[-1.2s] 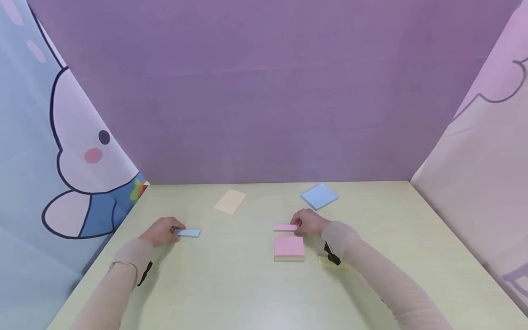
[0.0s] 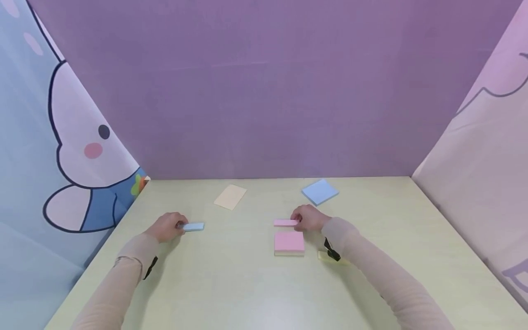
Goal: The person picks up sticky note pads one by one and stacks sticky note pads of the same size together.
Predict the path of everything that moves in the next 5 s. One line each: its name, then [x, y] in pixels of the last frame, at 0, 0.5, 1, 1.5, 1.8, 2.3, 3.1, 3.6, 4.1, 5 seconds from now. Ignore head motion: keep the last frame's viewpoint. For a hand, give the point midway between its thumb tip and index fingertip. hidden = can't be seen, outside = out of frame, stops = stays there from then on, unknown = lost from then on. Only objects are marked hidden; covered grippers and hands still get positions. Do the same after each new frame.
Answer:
narrow blue sticky note pad: [192, 226] [199, 225] [210, 221] [219, 220] [223, 221] [233, 220] [251, 219] [264, 217] [272, 217] [288, 218]
left hand: [184, 229] [191, 228] [202, 223] [211, 221] [214, 222] [224, 222] [243, 220] [256, 219] [264, 219] [278, 221]

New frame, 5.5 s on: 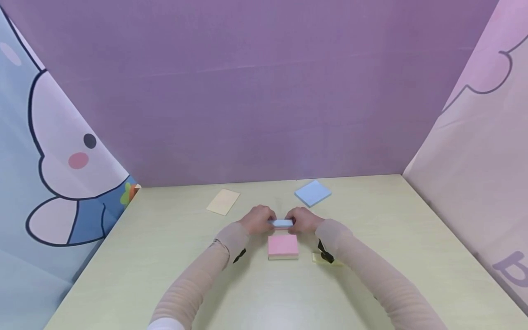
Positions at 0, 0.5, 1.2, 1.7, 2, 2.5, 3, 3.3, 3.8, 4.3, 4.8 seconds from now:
right hand: [285, 228] [285, 228] [286, 228] [286, 228] [286, 229] [286, 229] [285, 228] [286, 229] [304, 214] [315, 222] [312, 228]

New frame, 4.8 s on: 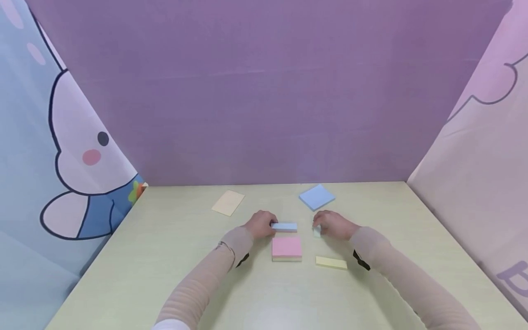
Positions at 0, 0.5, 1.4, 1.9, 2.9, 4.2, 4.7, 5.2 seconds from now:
narrow green sticky note pad: [318, 229] [317, 229] [315, 227] [315, 227] [316, 224] [312, 218] [304, 217] [297, 216]
right hand: [316, 231] [315, 229] [316, 229] [319, 228] [320, 227] [316, 219] [308, 219] [301, 219]

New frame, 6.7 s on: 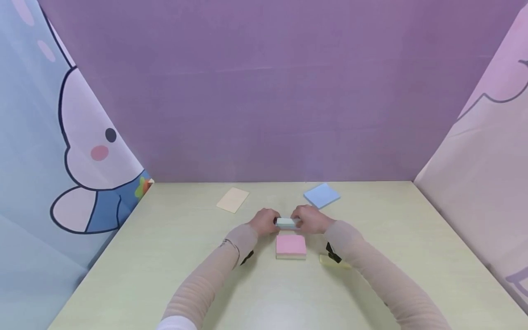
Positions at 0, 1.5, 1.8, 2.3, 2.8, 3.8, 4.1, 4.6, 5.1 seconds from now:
narrow yellow sticky note pad: [334, 262] [334, 262] [334, 262] [334, 262] [334, 262] [332, 257] [331, 254] [330, 248] [330, 247]
right hand: [292, 226] [295, 228] [295, 229] [299, 227] [313, 227] [321, 257] [320, 254] [318, 247] [328, 253]

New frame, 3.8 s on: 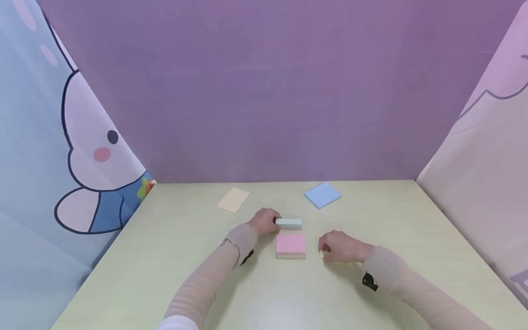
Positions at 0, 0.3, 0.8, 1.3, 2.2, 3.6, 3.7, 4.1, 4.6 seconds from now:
narrow yellow sticky note pad: [332, 257] [331, 253] [330, 247] [331, 246] [331, 246] [313, 227] [311, 225] [303, 220] [297, 217]
right hand: [321, 257] [321, 253] [318, 246] [328, 253] [331, 250] [314, 231] [312, 230] [304, 225] [297, 221]

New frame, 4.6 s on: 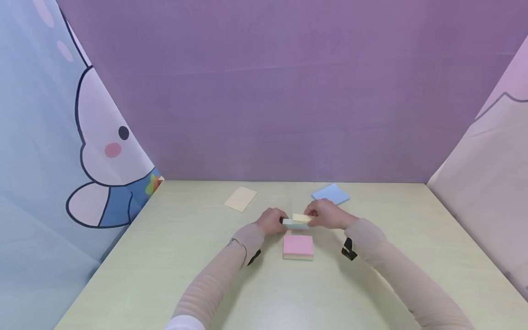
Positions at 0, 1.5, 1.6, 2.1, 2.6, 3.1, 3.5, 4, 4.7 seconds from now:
right hand: [305, 222] [296, 224] stops

